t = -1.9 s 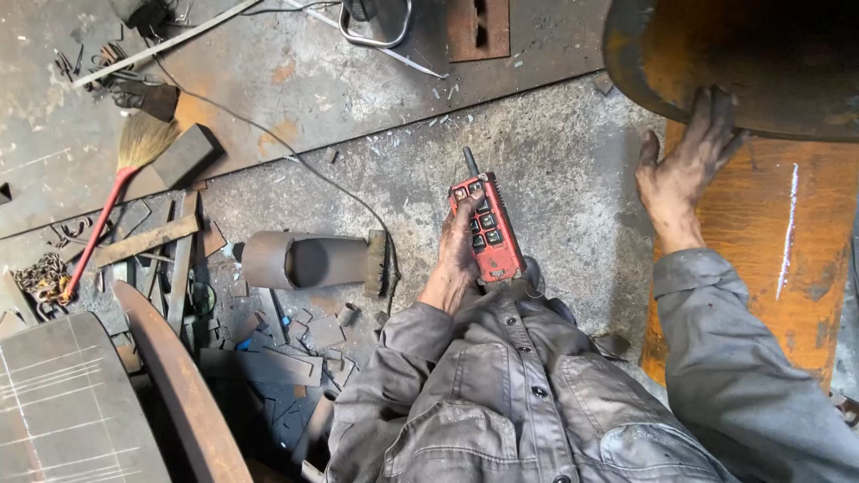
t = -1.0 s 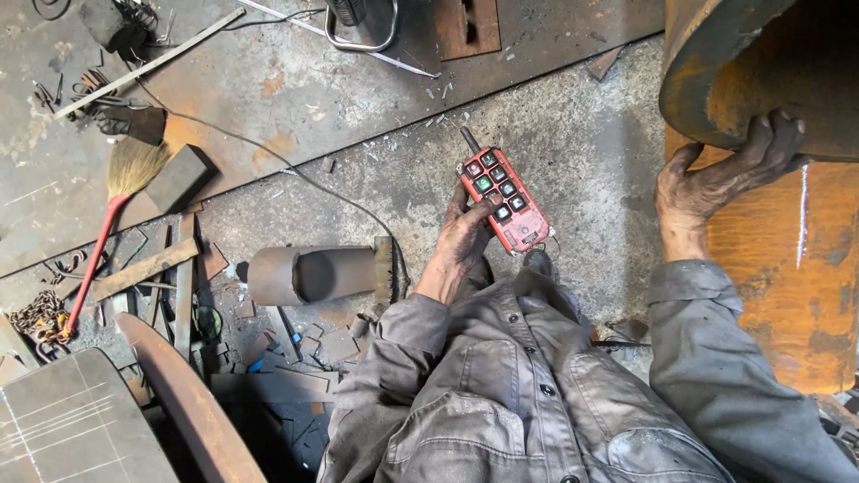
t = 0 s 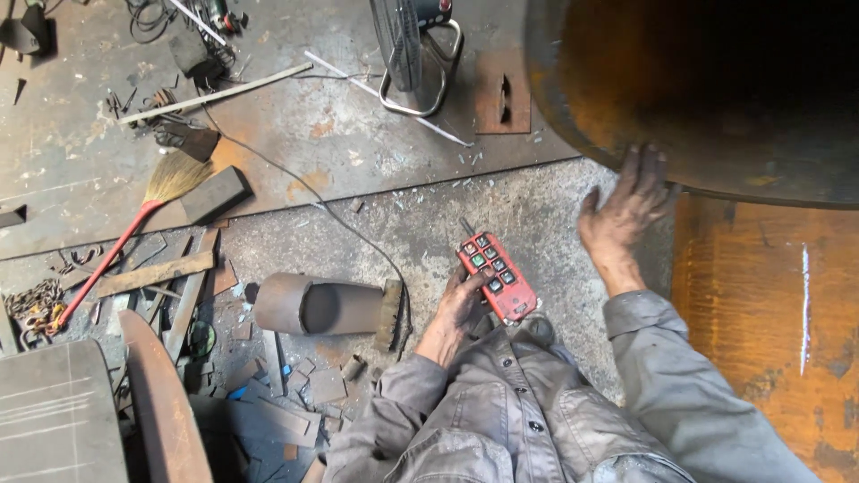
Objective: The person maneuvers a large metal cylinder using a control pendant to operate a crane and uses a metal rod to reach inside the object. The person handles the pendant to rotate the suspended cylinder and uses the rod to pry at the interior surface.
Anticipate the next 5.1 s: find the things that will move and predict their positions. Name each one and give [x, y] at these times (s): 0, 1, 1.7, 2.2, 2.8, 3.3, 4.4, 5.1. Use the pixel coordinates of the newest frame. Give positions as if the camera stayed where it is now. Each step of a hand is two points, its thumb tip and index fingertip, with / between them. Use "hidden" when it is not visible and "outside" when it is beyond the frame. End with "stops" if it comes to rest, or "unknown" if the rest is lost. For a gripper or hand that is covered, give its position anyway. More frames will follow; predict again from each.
red crane control pendant: [498, 278] [549, 291] [552, 299] [549, 283] [550, 276] [521, 252] [383, 201] hidden
large yellow steel cylinder: [698, 94] [352, 120] stops
left hand: [491, 274]/[485, 254] [544, 286]/[532, 272] [550, 296]/[546, 282] [543, 282]/[540, 269] [544, 274]/[541, 263] [512, 248]/[518, 243] [358, 191]/[359, 183] unknown
right hand: [595, 189]/[639, 151] [580, 258]/[580, 235] [563, 279]/[559, 262] [569, 264]/[559, 255] [567, 256]/[558, 249] [540, 235]/[533, 232] [401, 185]/[396, 185] unknown

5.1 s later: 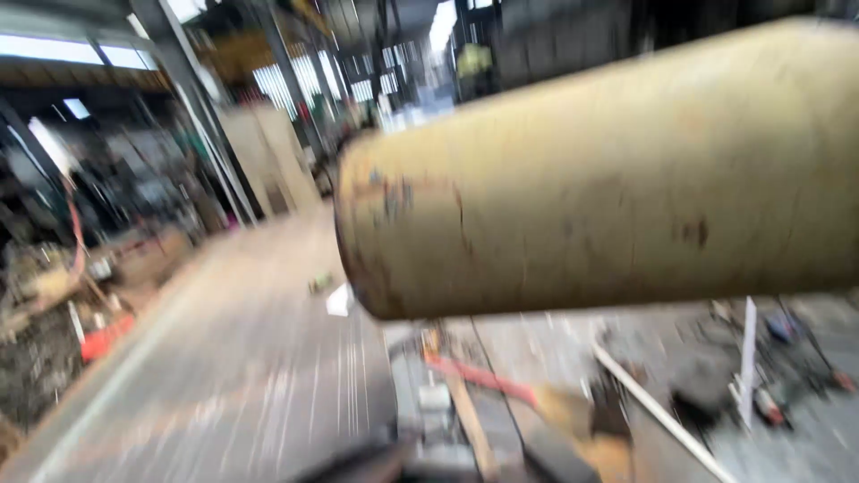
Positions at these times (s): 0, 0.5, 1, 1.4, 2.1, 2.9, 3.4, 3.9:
red crane control pendant: hidden hidden outside outside outside outside [665, 395] [644, 329]

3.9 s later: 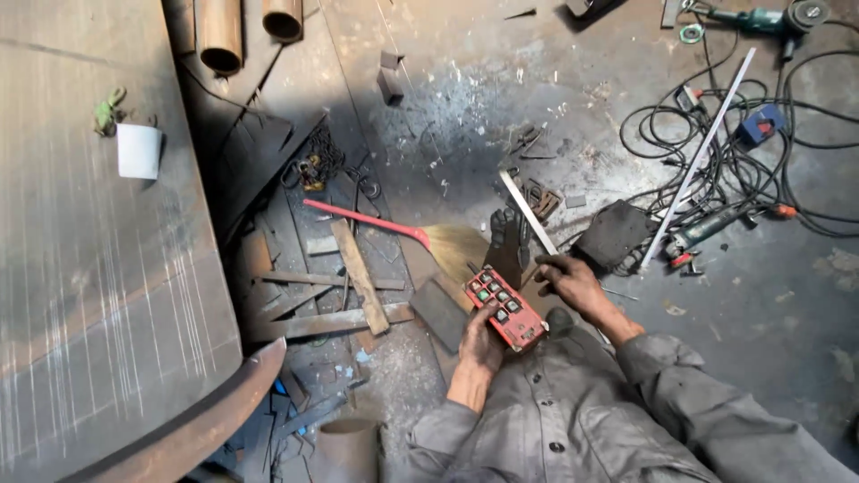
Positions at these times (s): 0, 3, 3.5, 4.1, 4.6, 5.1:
red crane control pendant: [506, 309] hidden hidden [352, 36] [344, 37] [342, 38]

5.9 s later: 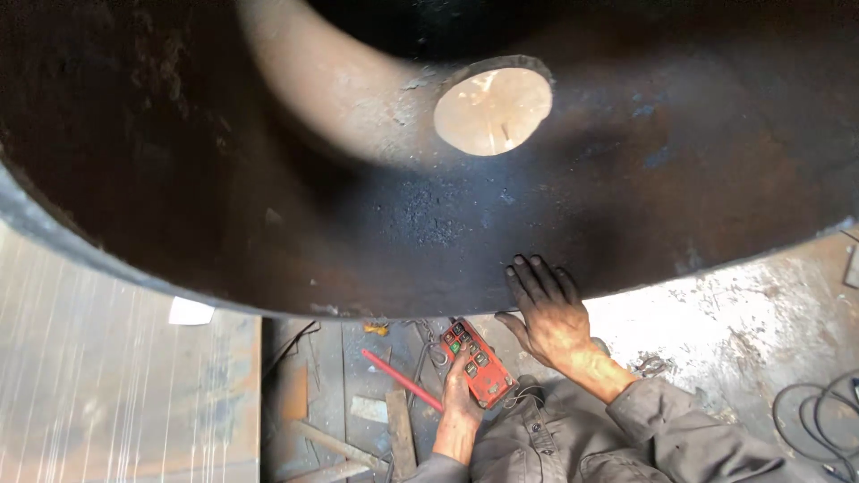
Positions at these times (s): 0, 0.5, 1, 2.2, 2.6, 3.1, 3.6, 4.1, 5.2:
red crane control pendant: [475, 362] [460, 381] [477, 355] [455, 356] [454, 360] [449, 366] [451, 373] [460, 369] [514, 324]
large yellow steel cylinder: [429, 154] [380, 171] [388, 170] [381, 134] [381, 143] [379, 167] [369, 180] [355, 148] [517, 11]
left hand: [464, 347]/[477, 343] [445, 365]/[461, 359] [461, 341]/[480, 338] [440, 349]/[447, 336] [439, 352]/[444, 339] [429, 356]/[440, 345] [433, 363]/[446, 352] [443, 360]/[451, 347] [501, 308]/[504, 304]
right hand: [502, 316]/[512, 270] [531, 336]/[547, 311] [626, 238]/[690, 197] [526, 188]/[583, 135] [504, 200]/[561, 151] [485, 215]/[539, 165] [494, 213]/[544, 159] [544, 177]/[579, 119] [702, 81]/[690, 62]

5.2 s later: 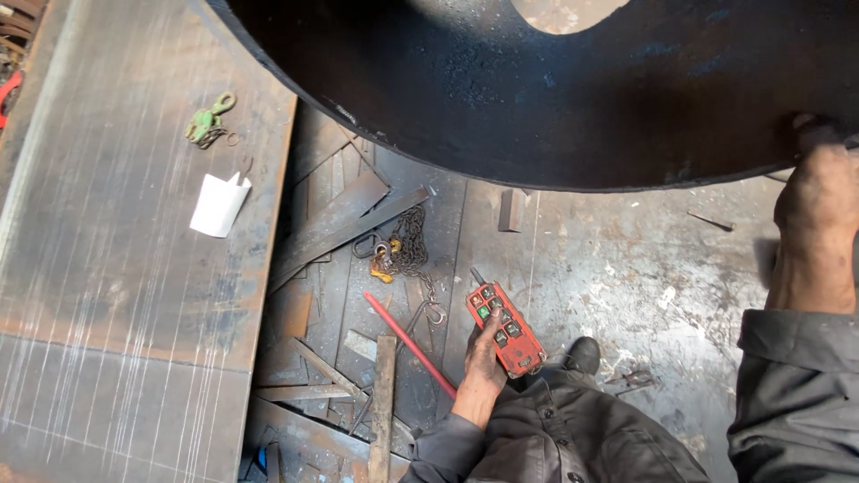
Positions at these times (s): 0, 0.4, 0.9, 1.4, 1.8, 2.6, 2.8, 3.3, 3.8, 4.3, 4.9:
red crane control pendant: [505, 330] [518, 325] [527, 327] [513, 339] [498, 352] [497, 357] [505, 354] [517, 348] [525, 340] [474, 312] [347, 211]
large yellow steel cylinder: [550, 83] [533, 92] [525, 94] [556, 107] [589, 130] [597, 142] [594, 149] [578, 165] [595, 168] [613, 204] [613, 204]
left hand: [495, 313]/[501, 306] [511, 302]/[522, 304] [519, 299]/[532, 301] [505, 313]/[518, 314] [487, 325]/[502, 327] [485, 328]/[498, 333] [494, 325]/[508, 332] [507, 322]/[523, 331] [513, 317]/[531, 325] [463, 289]/[479, 297] [329, 192]/[352, 199]
right hand: [802, 132]/[796, 104] outside outside outside outside [797, 230]/[807, 201] [779, 223]/[791, 199] [781, 201]/[791, 181] [769, 213]/[777, 207] [553, 318]/[552, 303] [404, 219]/[411, 211]

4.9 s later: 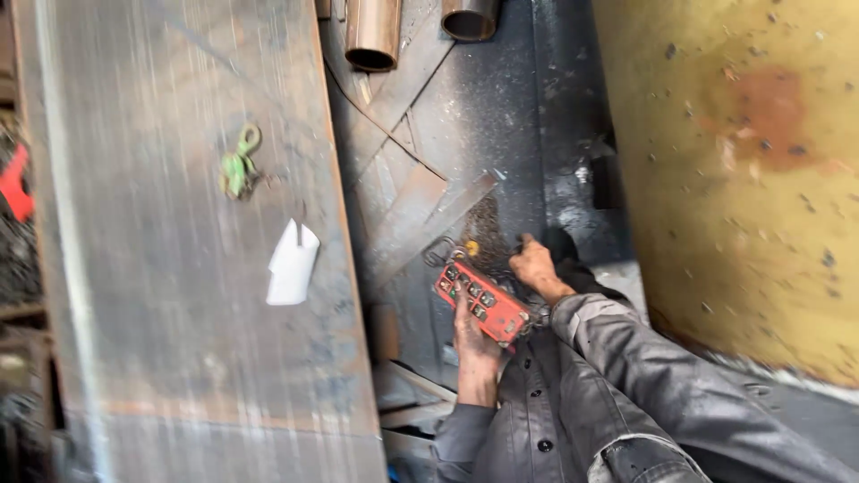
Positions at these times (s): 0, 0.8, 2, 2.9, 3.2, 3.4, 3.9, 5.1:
red crane control pendant: [483, 302] [434, 23] outside outside outside outside [511, 45] outside
dark rectangular metal bar: hidden hidden hidden hidden hidden hidden [648, 39] outside
left hand: [456, 284]/[479, 279] [430, 10]/[437, 8] outside outside outside outside [515, 40]/[516, 49] outside
right hand: [515, 253]/[519, 239] [507, 93]/[520, 90] outside/[528, 10] outside outside outside [634, 46]/[655, 34] [532, 136]/[546, 149]

